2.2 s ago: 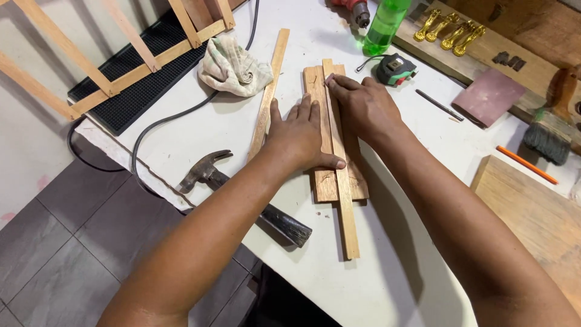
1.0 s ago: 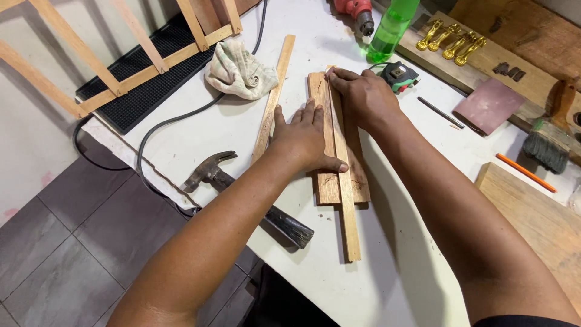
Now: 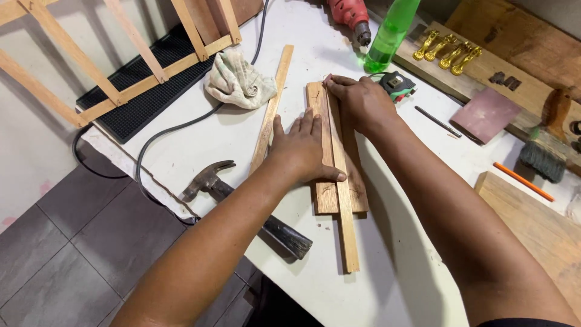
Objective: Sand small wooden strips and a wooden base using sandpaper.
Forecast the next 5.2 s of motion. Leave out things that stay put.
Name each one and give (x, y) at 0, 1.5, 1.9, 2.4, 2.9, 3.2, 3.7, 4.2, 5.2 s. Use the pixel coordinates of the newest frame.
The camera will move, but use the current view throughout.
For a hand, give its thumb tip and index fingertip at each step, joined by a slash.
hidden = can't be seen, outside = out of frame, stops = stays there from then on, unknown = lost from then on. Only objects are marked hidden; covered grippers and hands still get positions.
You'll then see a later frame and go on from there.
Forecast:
small folded piece of sandpaper: (328, 81) (333, 139) (332, 121) (331, 102) (334, 137) (329, 72) (340, 156) (329, 81) (327, 85)
left hand: (344, 180)/(315, 114) (340, 185)/(313, 118) (338, 179)/(315, 114) (343, 179)/(316, 114) (330, 174)/(316, 114) (344, 173)/(315, 110) (340, 180)/(317, 116) (342, 175)/(315, 112) (340, 173)/(313, 108)
right hand: (344, 97)/(324, 79) (351, 162)/(331, 138) (342, 159)/(331, 123) (349, 129)/(330, 103) (345, 160)/(332, 137) (347, 96)/(327, 73) (355, 178)/(338, 156) (341, 98)/(325, 84) (343, 105)/(326, 89)

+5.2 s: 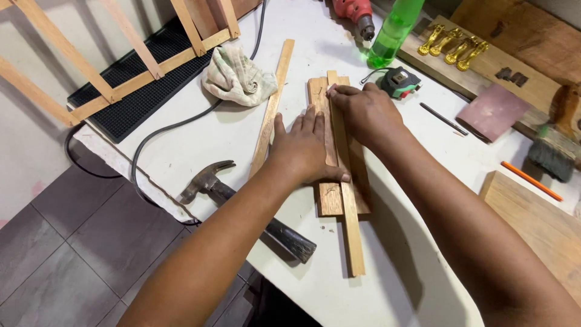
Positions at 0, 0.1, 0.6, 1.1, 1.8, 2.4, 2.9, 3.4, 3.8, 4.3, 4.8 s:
small folded piece of sandpaper: (331, 90) (330, 75) (338, 151) (332, 91) (340, 163) (329, 69) (338, 155) (331, 64) (334, 159) (325, 67) (343, 159)
left hand: (346, 181)/(317, 114) (348, 182)/(317, 115) (336, 181)/(317, 118) (347, 182)/(316, 115) (335, 180)/(318, 118) (345, 174)/(316, 109) (335, 175)/(315, 114) (347, 174)/(318, 108) (334, 176)/(310, 114) (341, 172)/(312, 104) (341, 179)/(317, 113)
right hand: (349, 110)/(330, 94) (347, 95)/(327, 76) (356, 173)/(337, 149) (348, 108)/(330, 91) (354, 191)/(341, 169) (347, 92)/(327, 71) (353, 175)/(337, 159) (338, 77)/(330, 74) (352, 195)/(333, 163) (340, 80)/(322, 67) (362, 189)/(346, 171)

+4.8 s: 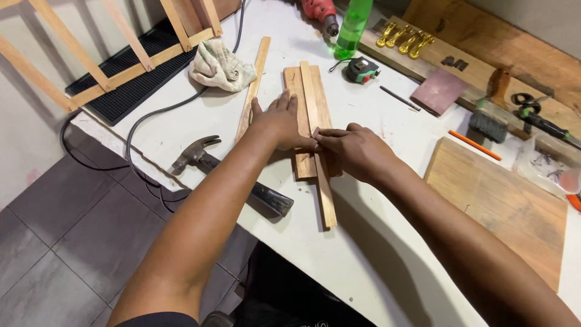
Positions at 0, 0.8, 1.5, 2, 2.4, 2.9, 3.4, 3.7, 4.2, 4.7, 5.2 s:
small folded piece of sandpaper: (317, 133) (340, 138) (360, 143) (360, 143) (360, 143) (353, 142) (357, 127) (348, 116) (326, 114) (316, 125) (310, 120)
left hand: (317, 152)/(293, 97) (319, 133)/(305, 124) (314, 120)/(305, 119) (312, 124)/(306, 126) (303, 125)/(300, 119) (342, 134)/(343, 125) (348, 129)/(344, 128) (336, 125)/(329, 126) (318, 131)/(307, 118) (319, 154)/(309, 104) (321, 153)/(296, 96)
right hand: (335, 158)/(321, 144) (310, 160)/(323, 151) (314, 146)/(319, 134) (313, 145)/(320, 138) (304, 151)/(313, 130) (357, 147)/(358, 135) (356, 130)/(359, 121) (350, 107)/(347, 108) (322, 118)/(318, 102) (322, 144)/(309, 125) (324, 141)/(313, 120)

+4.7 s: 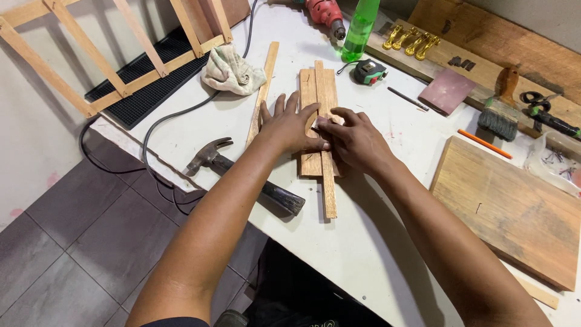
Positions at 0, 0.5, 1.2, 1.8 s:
small folded piece of sandpaper: (325, 123) (320, 118) (315, 113) (310, 79)
left hand: (327, 152)/(319, 103) (329, 150)/(306, 96) (326, 149)/(296, 94) (326, 151)/(296, 96)
right hand: (330, 141)/(318, 123) (333, 139)/(322, 119) (326, 134)/(321, 114) (331, 98)/(316, 80)

